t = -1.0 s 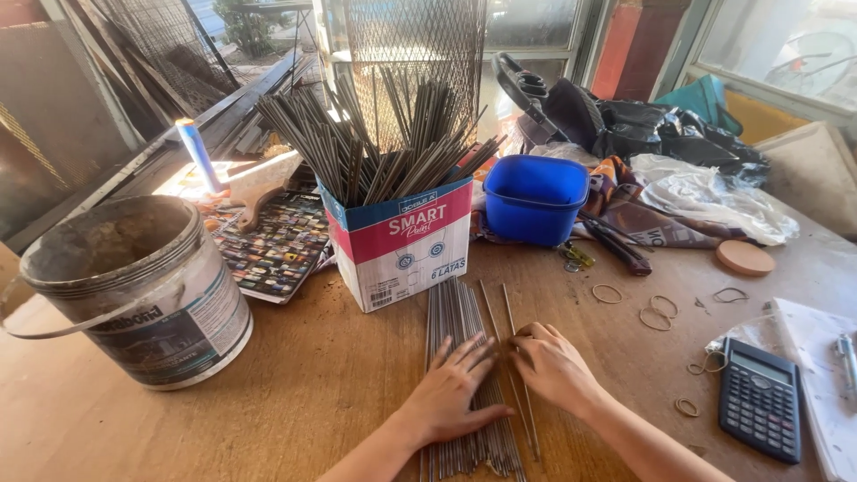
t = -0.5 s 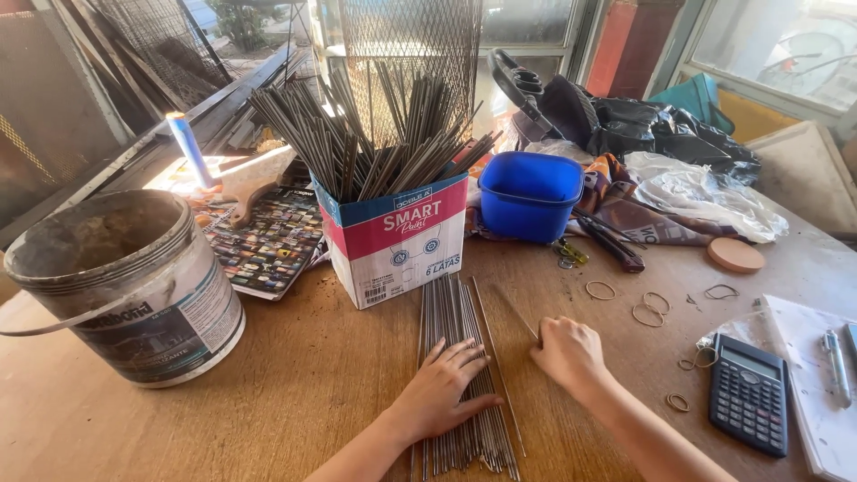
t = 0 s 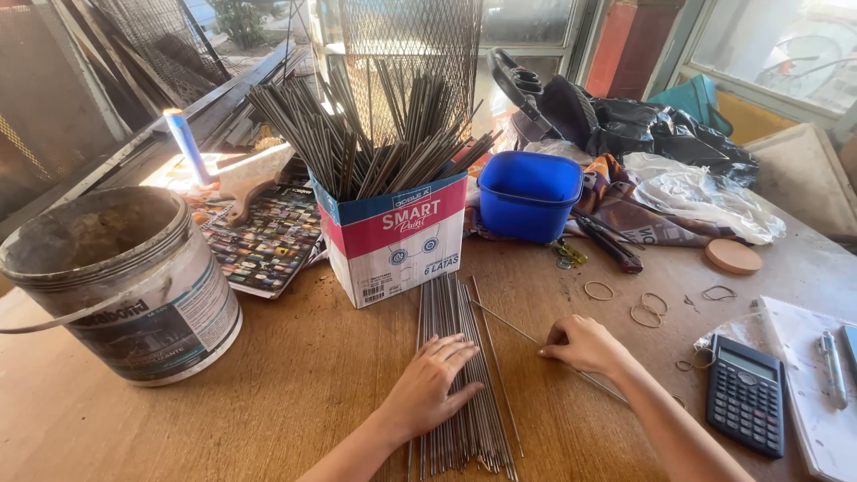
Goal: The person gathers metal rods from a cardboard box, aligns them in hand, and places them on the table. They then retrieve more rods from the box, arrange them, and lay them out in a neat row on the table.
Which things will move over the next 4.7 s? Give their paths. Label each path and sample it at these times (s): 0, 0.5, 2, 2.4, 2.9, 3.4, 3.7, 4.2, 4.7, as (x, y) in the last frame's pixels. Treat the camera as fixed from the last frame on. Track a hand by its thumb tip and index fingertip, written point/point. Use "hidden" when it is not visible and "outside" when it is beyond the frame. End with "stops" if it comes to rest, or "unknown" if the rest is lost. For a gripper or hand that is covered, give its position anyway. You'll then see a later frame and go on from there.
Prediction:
thin metal rod: (549, 352) (503, 338) (448, 341) (446, 337) (462, 344) (456, 351) (440, 341) stops
thin metal rod: (497, 363) (497, 363) (541, 360) (578, 353) (479, 355) (460, 357) (441, 344) stops
thin metal rod: hidden hidden hidden hidden hidden hidden (488, 374) (500, 371) (526, 362)
left hand: (486, 386)/(478, 349) (492, 374)/(493, 347) (451, 344)/(455, 338) (450, 344)/(453, 337) (468, 353)/(469, 340) (456, 347)/(454, 331) (442, 334)/(446, 320) stops
right hand: (540, 354)/(552, 350) (504, 353)/(501, 355) (530, 360)/(548, 358) (560, 345)/(564, 343) (487, 367)/(480, 358) (470, 372)/(473, 378) (484, 376)/(509, 364) (496, 361)/(516, 353) (516, 353)/(532, 360)

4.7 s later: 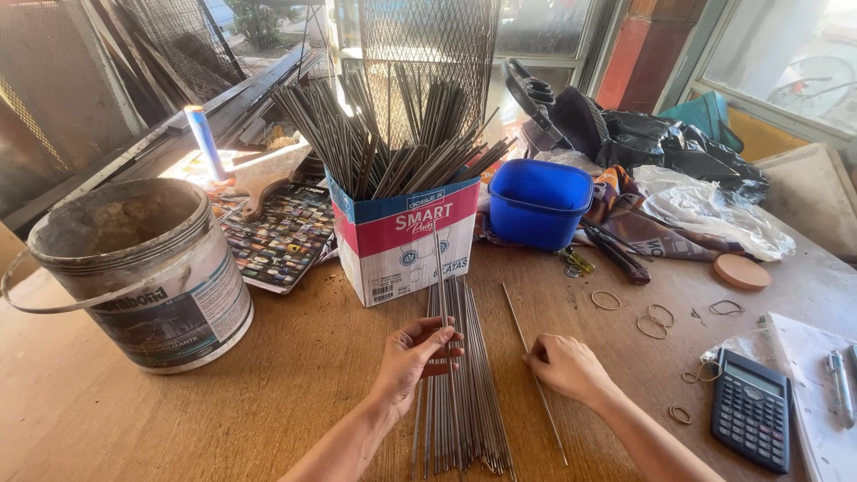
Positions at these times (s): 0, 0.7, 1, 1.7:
thin metal rod: (446, 341) (454, 338) (469, 354) (456, 343)
thin metal rod: (447, 344) (456, 340) (470, 355) (458, 344)
thin metal rod: (532, 367) (505, 339) (479, 362) (460, 345)
left hand: (447, 331)/(451, 322) (459, 342)/(462, 331) (473, 355)/(471, 343) (459, 339)/(463, 332)
right hand: (522, 358)/(538, 365) (508, 355)/(505, 362) (477, 377)/(478, 383) (507, 368)/(489, 362)

